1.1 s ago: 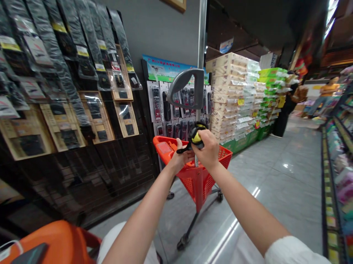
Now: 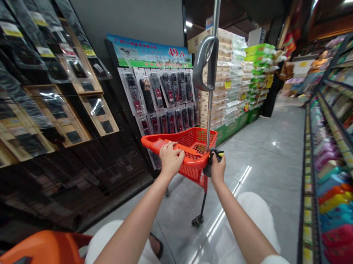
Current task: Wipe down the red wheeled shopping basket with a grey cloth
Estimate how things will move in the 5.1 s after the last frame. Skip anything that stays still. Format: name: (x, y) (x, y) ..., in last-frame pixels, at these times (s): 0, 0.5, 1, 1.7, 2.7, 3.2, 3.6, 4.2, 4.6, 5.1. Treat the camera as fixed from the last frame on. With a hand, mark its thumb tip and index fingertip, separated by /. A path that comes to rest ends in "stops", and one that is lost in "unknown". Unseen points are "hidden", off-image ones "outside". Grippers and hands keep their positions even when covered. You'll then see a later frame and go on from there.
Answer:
red wheeled shopping basket: (190, 153) (194, 151) (196, 150) (197, 149) (196, 148) (197, 150) (196, 151) (197, 151) (199, 153) (202, 153)
grey and yellow cloth: (213, 160) (212, 161) (230, 151) (237, 147) (204, 149) (233, 135) (225, 142) (207, 156) (223, 152) (242, 147)
left hand: (182, 151)/(184, 155) (187, 149)/(188, 152) (175, 138)/(177, 140) (182, 141)/(178, 149) (190, 141)/(187, 154) (189, 146)/(184, 156) (189, 147)/(184, 153) (192, 145)/(186, 159) (191, 142)/(193, 157) (185, 145)/(186, 156)
right hand: (213, 155)/(214, 153) (212, 156)/(214, 153) (228, 149)/(230, 149) (235, 143)/(241, 142) (193, 156)/(198, 147) (228, 136)/(230, 134) unknown

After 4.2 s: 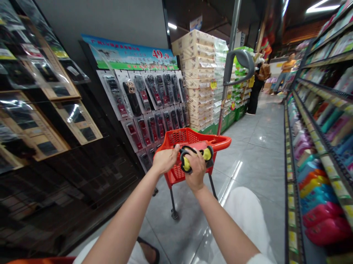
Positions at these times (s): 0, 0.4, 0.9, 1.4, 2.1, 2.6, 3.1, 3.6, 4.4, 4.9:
red wheeled shopping basket: (185, 153) (187, 154) (190, 154) (195, 152) (199, 150) (198, 150) (199, 148) (198, 148) (196, 150) (195, 149)
grey and yellow cloth: (194, 157) (209, 151) (227, 145) (222, 151) (214, 159) (213, 167) (210, 168) (212, 163) (214, 159) (202, 170)
left hand: (179, 147)/(175, 162) (178, 144)/(182, 159) (172, 147)/(175, 158) (208, 149)/(198, 143) (208, 151)/(198, 147) (207, 153)/(198, 146) (204, 153)/(197, 146) (205, 153)/(198, 146) (209, 151)/(204, 139) (189, 157)/(190, 143)
right hand: (189, 162)/(186, 155) (202, 154)/(202, 148) (220, 147)/(223, 142) (227, 145)/(225, 143) (213, 156)/(216, 155) (211, 164)/(212, 161) (208, 165)/(212, 161) (208, 163)/(211, 158) (212, 157)/(214, 154) (205, 164)/(206, 164)

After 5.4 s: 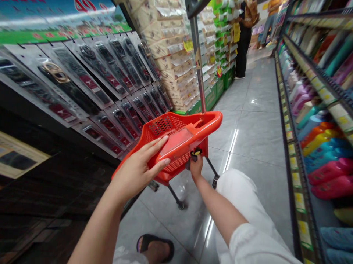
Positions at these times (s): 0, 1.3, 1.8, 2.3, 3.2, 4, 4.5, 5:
red wheeled shopping basket: (172, 147) (177, 144) (177, 146) (173, 153) (161, 159) (149, 164) (153, 162) (161, 158)
grey and yellow cloth: (194, 157) (188, 172) (177, 178) (162, 177) (165, 180) (155, 186) (144, 193) (197, 136)
left hand: (170, 161)/(168, 138) (190, 152)/(184, 131) (151, 159)/(164, 150) (151, 153)/(166, 143) (148, 154)/(168, 151) (134, 156)/(164, 156) (128, 155)/(160, 156) (127, 160)/(149, 154)
right hand: (191, 159)/(192, 153) (190, 171)/(188, 164) (179, 173)/(180, 170) (162, 182)/(163, 171) (162, 183)/(164, 175) unknown

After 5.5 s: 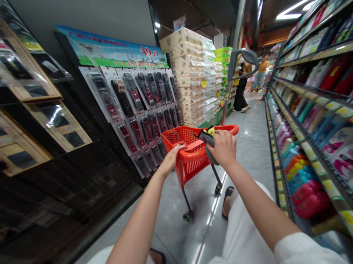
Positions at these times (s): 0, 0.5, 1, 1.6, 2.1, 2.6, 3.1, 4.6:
red wheeled shopping basket: (193, 151) (195, 153) (202, 154) (204, 152) (194, 162) (191, 181) (186, 189) (182, 195)
grey and yellow cloth: (210, 144) (206, 147) (230, 146) (244, 144) (242, 136) (213, 143) (201, 157) (167, 141)
left hand: (179, 147)/(188, 147) (180, 149)/(195, 150) (190, 158)/(191, 150) (207, 167)/(207, 152) (221, 174)/(219, 158) (172, 162)/(165, 152) (159, 171)/(158, 169) (151, 187)/(152, 185)
right hand: (205, 143)/(209, 140) (205, 153)/(208, 153) (227, 149)/(231, 154) (242, 148)/(247, 151) (239, 140)/(242, 140) (214, 147)/(211, 145) (207, 164)/(197, 159) (162, 138)/(159, 138)

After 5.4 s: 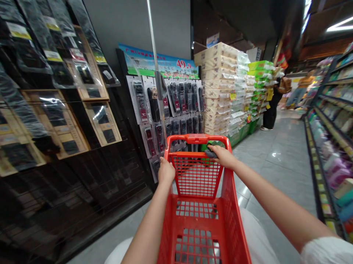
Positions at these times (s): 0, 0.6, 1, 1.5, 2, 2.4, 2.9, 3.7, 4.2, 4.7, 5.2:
red wheeled shopping basket: (199, 205) (199, 204) (199, 206) (199, 205) (201, 202) (198, 198) stops
grey and yellow cloth: (212, 150) (177, 151) (212, 151) (177, 153) (217, 142) (204, 133) (172, 138) (200, 137) (177, 136) (206, 138) (206, 138)
right hand: (212, 160)/(209, 148) (178, 159)/(175, 151) (215, 157)/(213, 153) (178, 157)/(175, 151) (220, 145)/(217, 134) (205, 135)/(206, 134) (175, 142)/(169, 137) (201, 139)/(196, 132) (176, 141)/(173, 139) (210, 146)/(201, 146) (210, 142)/(202, 138)

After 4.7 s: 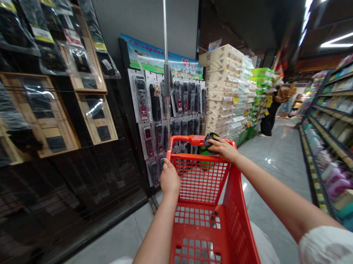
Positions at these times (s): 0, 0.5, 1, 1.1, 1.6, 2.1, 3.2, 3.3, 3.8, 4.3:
red wheeled shopping basket: (201, 208) (203, 207) (200, 204) (202, 205) (202, 207) (202, 210) (198, 195) (198, 196) (202, 204) (204, 206)
grey and yellow cloth: (211, 141) (211, 140) (178, 136) (174, 138) (172, 152) (173, 153) (162, 80) (163, 89) (170, 150) (175, 154)
left hand: (169, 172)/(166, 159) (169, 172)/(166, 159) (170, 173)/(166, 160) (170, 173)/(165, 160) (171, 170)/(162, 161) (169, 170)/(158, 161) (169, 172)/(162, 161) (169, 172)/(162, 161) (170, 171)/(163, 159) (172, 169)/(169, 159)
right hand: (215, 150)/(205, 149) (215, 145)/(206, 140) (180, 139)/(178, 136) (176, 143)/(171, 137) (178, 157)/(168, 151) (176, 157)/(167, 154) (163, 88)/(157, 77) (164, 100)/(158, 89) (174, 154)/(167, 151) (177, 157)/(175, 155)

